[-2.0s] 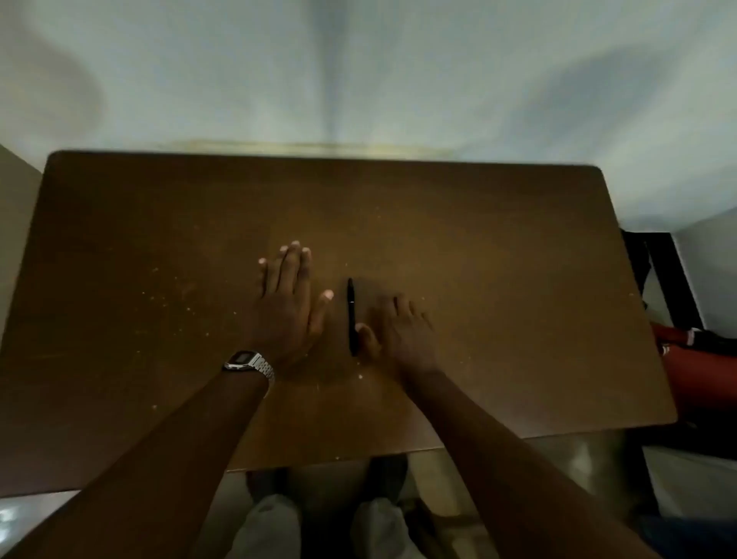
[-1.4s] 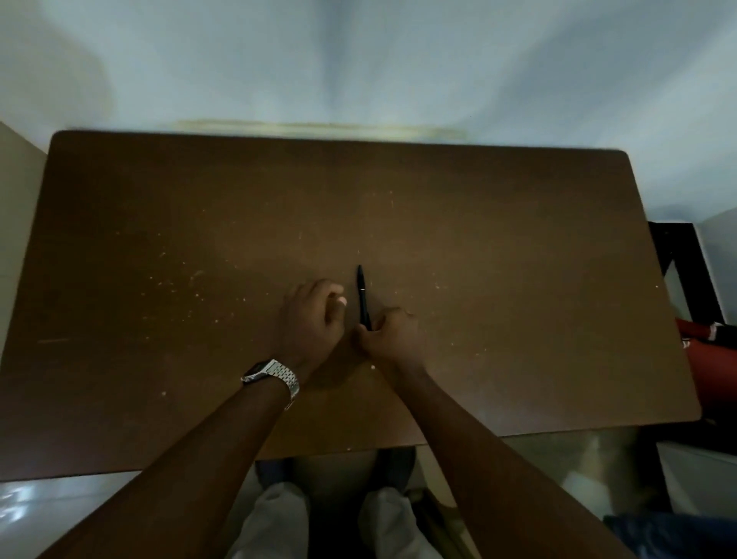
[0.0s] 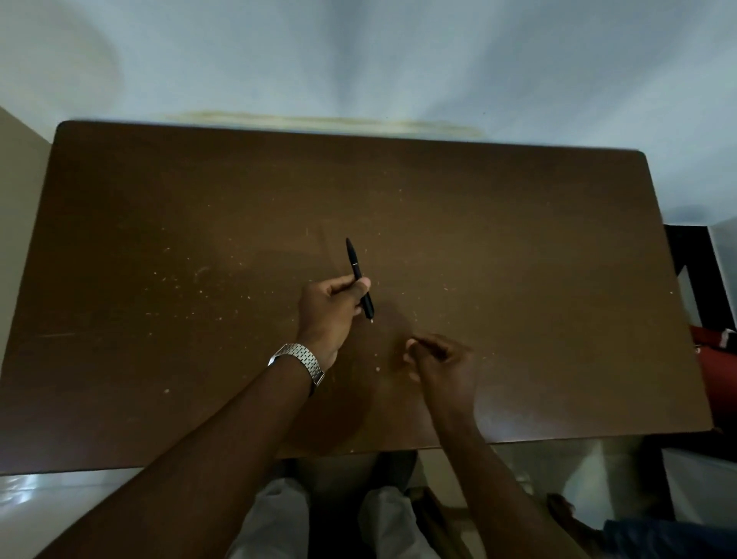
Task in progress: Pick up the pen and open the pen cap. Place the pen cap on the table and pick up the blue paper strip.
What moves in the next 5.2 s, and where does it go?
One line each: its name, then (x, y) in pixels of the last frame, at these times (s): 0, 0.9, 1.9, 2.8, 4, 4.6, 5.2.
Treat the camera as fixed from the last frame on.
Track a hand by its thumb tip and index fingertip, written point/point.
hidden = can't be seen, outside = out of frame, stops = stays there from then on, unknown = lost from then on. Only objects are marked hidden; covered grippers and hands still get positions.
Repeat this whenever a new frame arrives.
tiny white pencil eraser: (372, 320) (378, 329) (378, 322) (416, 313) stops
left hand: (364, 282)/(361, 278) (369, 292)/(365, 289) (371, 285)/(369, 283) (374, 284)/(371, 282) (378, 290)/(366, 285) (349, 276)/(345, 292) (308, 288)/(303, 296)
right hand: (416, 342)/(411, 335) (408, 298)/(413, 281) (382, 325)/(375, 323) (425, 315)/(418, 304) (372, 320)/(372, 311) (355, 324)/(357, 322) (311, 315)/(320, 333)

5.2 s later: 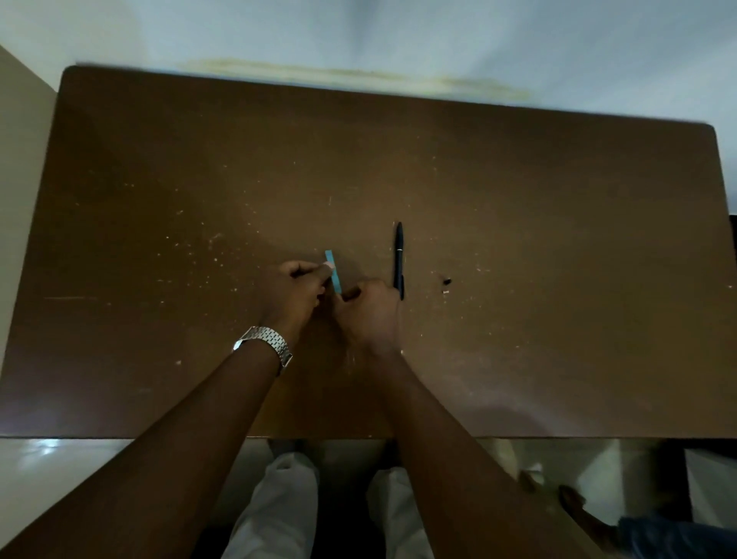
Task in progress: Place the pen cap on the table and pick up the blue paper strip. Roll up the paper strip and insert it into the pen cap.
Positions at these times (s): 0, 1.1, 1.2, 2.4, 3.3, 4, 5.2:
blue strip-shaped lead case: (333, 273) (322, 257) (323, 255) (332, 254) (333, 260) stops
left hand: (331, 263)/(326, 270) (328, 251)/(328, 253) (331, 252)/(329, 252) (343, 252)/(332, 250) (415, 284)/(406, 287) (420, 270)/(420, 272) (421, 270)/(419, 271)
right hand: (333, 292)/(343, 312) (339, 307)/(335, 312) (342, 306)/(338, 312) (363, 340)/(359, 337) (431, 337)/(426, 337) (448, 309)/(445, 313) (441, 294)/(439, 306)

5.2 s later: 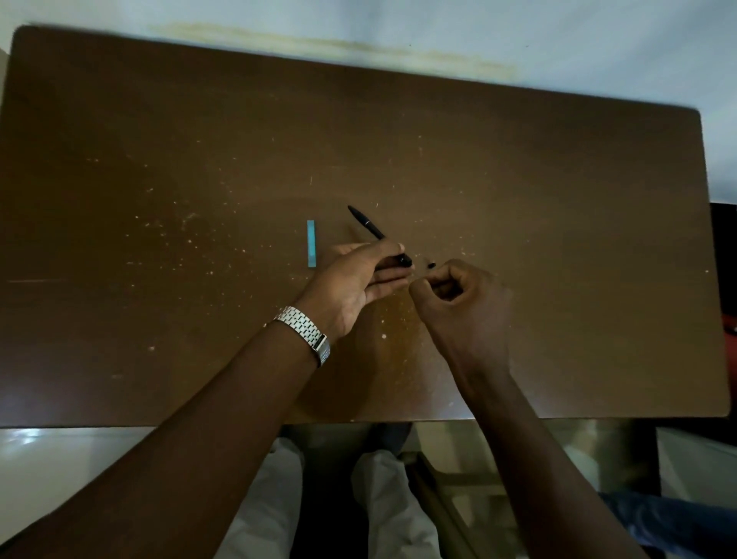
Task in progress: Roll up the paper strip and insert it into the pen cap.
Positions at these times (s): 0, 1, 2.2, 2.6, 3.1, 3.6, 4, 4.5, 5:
tiny white pencil eraser: (430, 275) (430, 275) (430, 275) (430, 275) (429, 278) (423, 272) (417, 266) (408, 257) (408, 258)
left hand: (403, 252)/(401, 254) (405, 241)/(404, 244) (408, 239)/(406, 241) (399, 238)/(401, 240) (388, 244)/(394, 249) (392, 246)/(395, 251) (392, 245)/(399, 248) (396, 245)/(397, 247) (401, 245)/(399, 247)
right hand: (422, 277)/(420, 289) (430, 255)/(425, 252) (421, 249)/(418, 237) (452, 253)/(444, 243) (433, 276)/(432, 269) (429, 270)/(431, 257) (429, 263)/(421, 245) (417, 269)/(414, 254) (415, 266)/(415, 249)

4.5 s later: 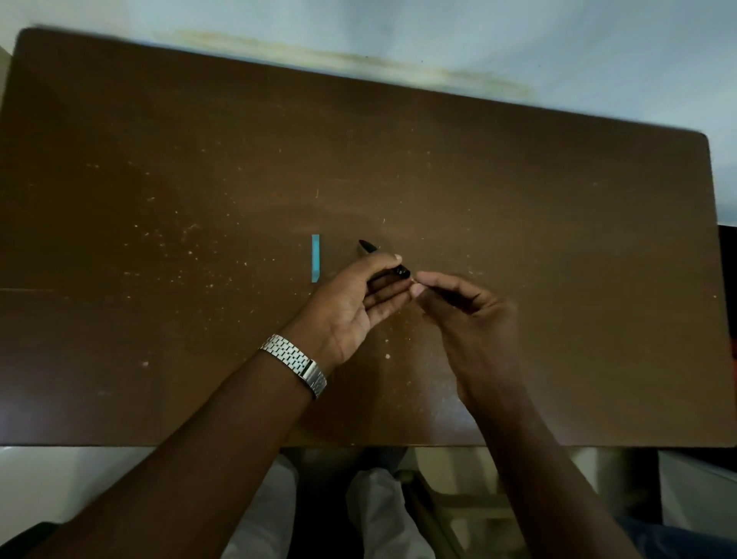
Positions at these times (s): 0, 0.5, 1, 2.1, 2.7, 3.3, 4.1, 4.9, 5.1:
black mechanical pencil: (385, 259) (385, 256) (388, 255) (395, 247) (392, 250) (392, 251) (374, 250) stops
tiny white pencil eraser: (415, 279) (415, 280) (421, 278) (434, 273) (435, 276) (437, 280) (404, 275) (397, 277) (399, 280)
left hand: (402, 265)/(403, 267) (407, 265)/(405, 267) (413, 265)/(408, 267) (424, 261)/(418, 263) (423, 268)/(424, 268) (422, 266)/(418, 267) (393, 258)/(396, 261) (388, 261)/(392, 262) (388, 262)/(390, 264)
right hand: (423, 292)/(420, 275) (421, 288)/(422, 271) (429, 288)/(428, 272) (441, 279)/(439, 263) (444, 285)/(437, 279) (444, 288)/(440, 272) (458, 284)/(446, 278) (443, 288)/(440, 291) (422, 278)/(419, 272)

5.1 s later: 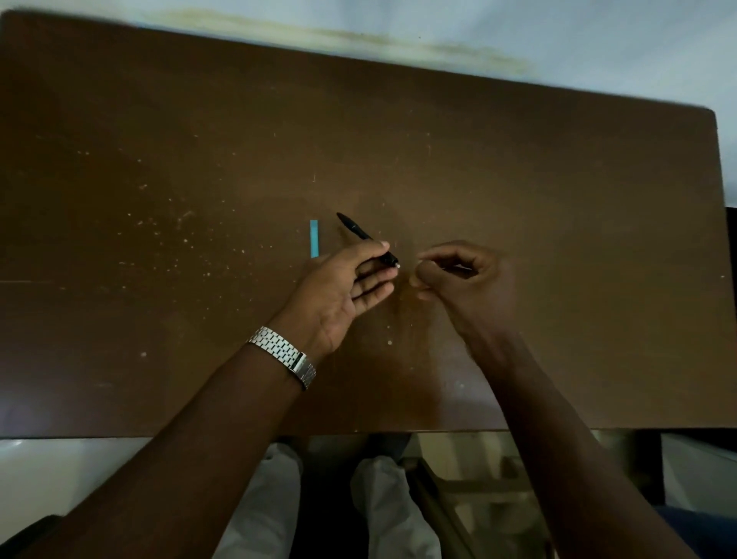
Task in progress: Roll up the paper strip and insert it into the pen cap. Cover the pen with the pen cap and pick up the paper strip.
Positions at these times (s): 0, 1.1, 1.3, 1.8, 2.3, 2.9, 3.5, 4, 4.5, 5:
black mechanical pencil: (367, 239) (368, 235) (370, 235) (374, 230) (377, 232) (420, 242) (392, 260) (382, 263) (378, 258) (378, 258)
small black pencil cap: hidden (412, 266) (413, 265) (415, 262) (442, 255) (477, 245) (388, 215) (379, 220) stops
small teal lead case cap: (312, 293) (312, 293) (312, 293) (312, 293) (312, 293) (312, 293) (312, 293) (312, 293) (312, 293) (319, 278)
left hand: (387, 247)/(389, 249) (394, 249)/(392, 250) (394, 248)/(392, 249) (398, 245)/(395, 246) (402, 250)/(400, 251) (376, 229)/(373, 225) (403, 287)/(395, 268) (392, 290)/(386, 281) (323, 241)/(301, 238) (322, 255)/(314, 248)
right hand: (422, 262)/(419, 256) (420, 273)/(425, 267) (422, 273)/(426, 267) (420, 270)/(424, 266) (417, 272)/(423, 267) (456, 255)/(457, 241) (398, 232)/(394, 222) (393, 236)/(388, 225) (323, 301)/(321, 291) (323, 292)/(318, 293)

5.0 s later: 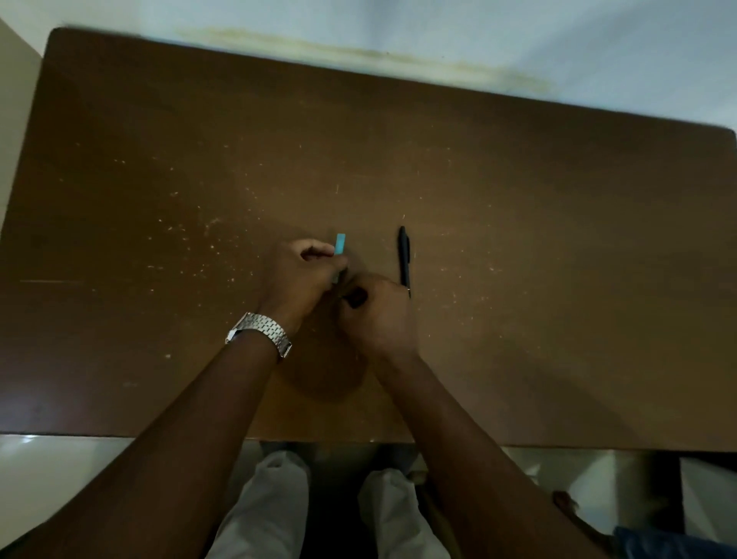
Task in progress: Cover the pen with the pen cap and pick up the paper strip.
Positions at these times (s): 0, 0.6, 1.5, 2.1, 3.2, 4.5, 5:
black mechanical pencil: (405, 269) (405, 269) (405, 269) (407, 274) (422, 230) (417, 233) (395, 273)
blue strip-shaped lead case: (339, 256) (345, 241) (355, 248) (343, 258) stops
small black pencil cap: (402, 229) (402, 229) (402, 229) (404, 229) (440, 165) (430, 168) (398, 228)
small teal lead case cap: (344, 285) (353, 267) (363, 273) (341, 283) hidden hidden hidden
left hand: (346, 262)/(339, 255) (356, 248)/(346, 243) (367, 261)/(350, 252) (355, 266)/(336, 264) (356, 222)/(426, 271) (406, 266)/(421, 269) (398, 297)/(397, 295)
right hand: (346, 298)/(342, 299) (358, 279)/(359, 269) (366, 282)/(372, 274) (399, 255)/(411, 256) (435, 204)/(436, 158) (427, 204)/(435, 158) (397, 251)/(398, 245)

